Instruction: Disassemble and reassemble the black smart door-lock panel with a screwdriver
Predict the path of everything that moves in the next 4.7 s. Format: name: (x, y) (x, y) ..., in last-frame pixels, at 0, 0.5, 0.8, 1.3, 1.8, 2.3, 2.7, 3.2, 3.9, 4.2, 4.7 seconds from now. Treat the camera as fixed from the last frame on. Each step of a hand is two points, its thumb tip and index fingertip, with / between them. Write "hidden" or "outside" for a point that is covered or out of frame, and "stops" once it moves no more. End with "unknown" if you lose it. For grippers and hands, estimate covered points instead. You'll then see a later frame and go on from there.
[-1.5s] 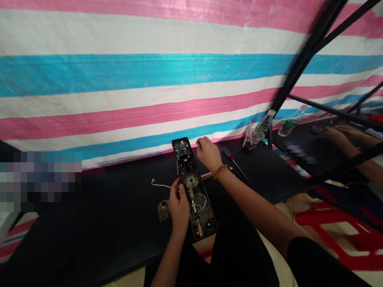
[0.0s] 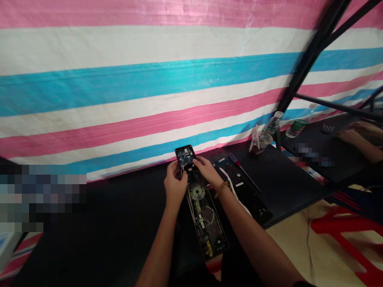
left hand: (187, 170)/(180, 161) (180, 163)/(179, 156) (181, 165)/(179, 159) (179, 168)/(181, 165) stops
right hand: (193, 161)/(191, 159) (196, 158)/(192, 153) (195, 160)/(193, 153) (194, 165)/(190, 160) (195, 164)/(192, 162) (196, 161)/(194, 167) (196, 161)/(194, 167) (197, 161)/(193, 167) (196, 161)/(194, 159) (197, 164)/(193, 158) (195, 164)/(193, 161)

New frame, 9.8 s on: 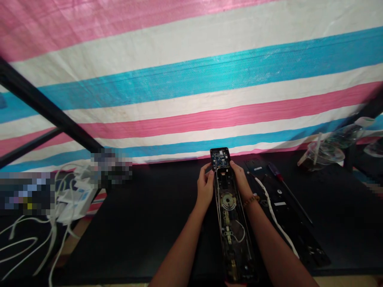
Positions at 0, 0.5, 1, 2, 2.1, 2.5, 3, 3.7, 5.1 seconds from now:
left hand: (213, 170)/(212, 165) (212, 171)/(211, 167) (212, 171)/(212, 169) (212, 171)/(210, 167) (213, 171)/(210, 167) (215, 172)/(210, 167) (217, 172)/(211, 166) (213, 171)/(212, 168) (131, 159)/(130, 156)
right hand: (230, 161)/(224, 165) (227, 163)/(224, 157) (226, 164)/(223, 160) (228, 163)/(223, 160) (228, 163)/(223, 162) (230, 163)/(224, 168) (228, 164)/(226, 159) (228, 164)/(225, 161) (229, 163)/(224, 168)

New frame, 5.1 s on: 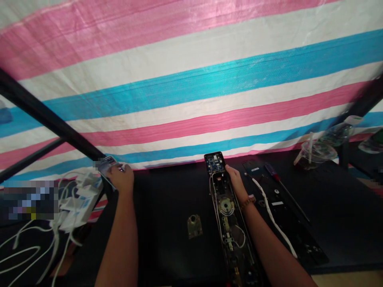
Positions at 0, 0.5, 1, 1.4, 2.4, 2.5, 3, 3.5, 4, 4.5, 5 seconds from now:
left hand: (131, 165)/(130, 162) (134, 170)/(131, 171) (146, 161)/(145, 160) (211, 172)/(209, 165) (209, 177)/(208, 171) (209, 177)/(208, 172) (209, 177)/(210, 177) (209, 176)/(209, 176) (212, 177)/(209, 175) stops
right hand: (226, 165)/(221, 170) (226, 165)/(221, 171) (226, 165)/(222, 171) (226, 166)/(222, 166) (224, 167)/(221, 163) (224, 168)/(220, 163) (224, 169)/(221, 165) (224, 169)/(221, 165) (224, 168)/(222, 162) stops

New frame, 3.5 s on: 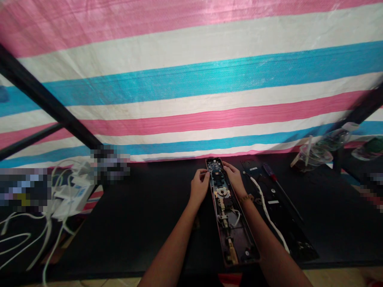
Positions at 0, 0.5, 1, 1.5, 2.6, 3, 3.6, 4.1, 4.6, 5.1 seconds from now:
black smart door-lock panel: (225, 203) (226, 206) (226, 207) (226, 209) stops
left hand: (209, 172)/(208, 172) (211, 173)/(209, 171) (211, 172)/(208, 170) (209, 171)/(208, 168) (210, 172)/(206, 165) (210, 171)/(211, 168) (209, 171)/(214, 172) (210, 170)/(220, 174) (210, 170)/(221, 174) (210, 170)/(217, 176)

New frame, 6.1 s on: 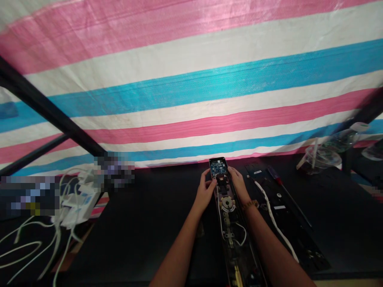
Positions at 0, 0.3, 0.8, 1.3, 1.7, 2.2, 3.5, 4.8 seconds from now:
left hand: (217, 179)/(212, 170) (216, 179)/(212, 170) (215, 180)/(211, 171) (215, 181)/(211, 171) (215, 181)/(209, 171) (215, 180)/(209, 171) (216, 181)/(212, 170) (216, 180)/(219, 182)

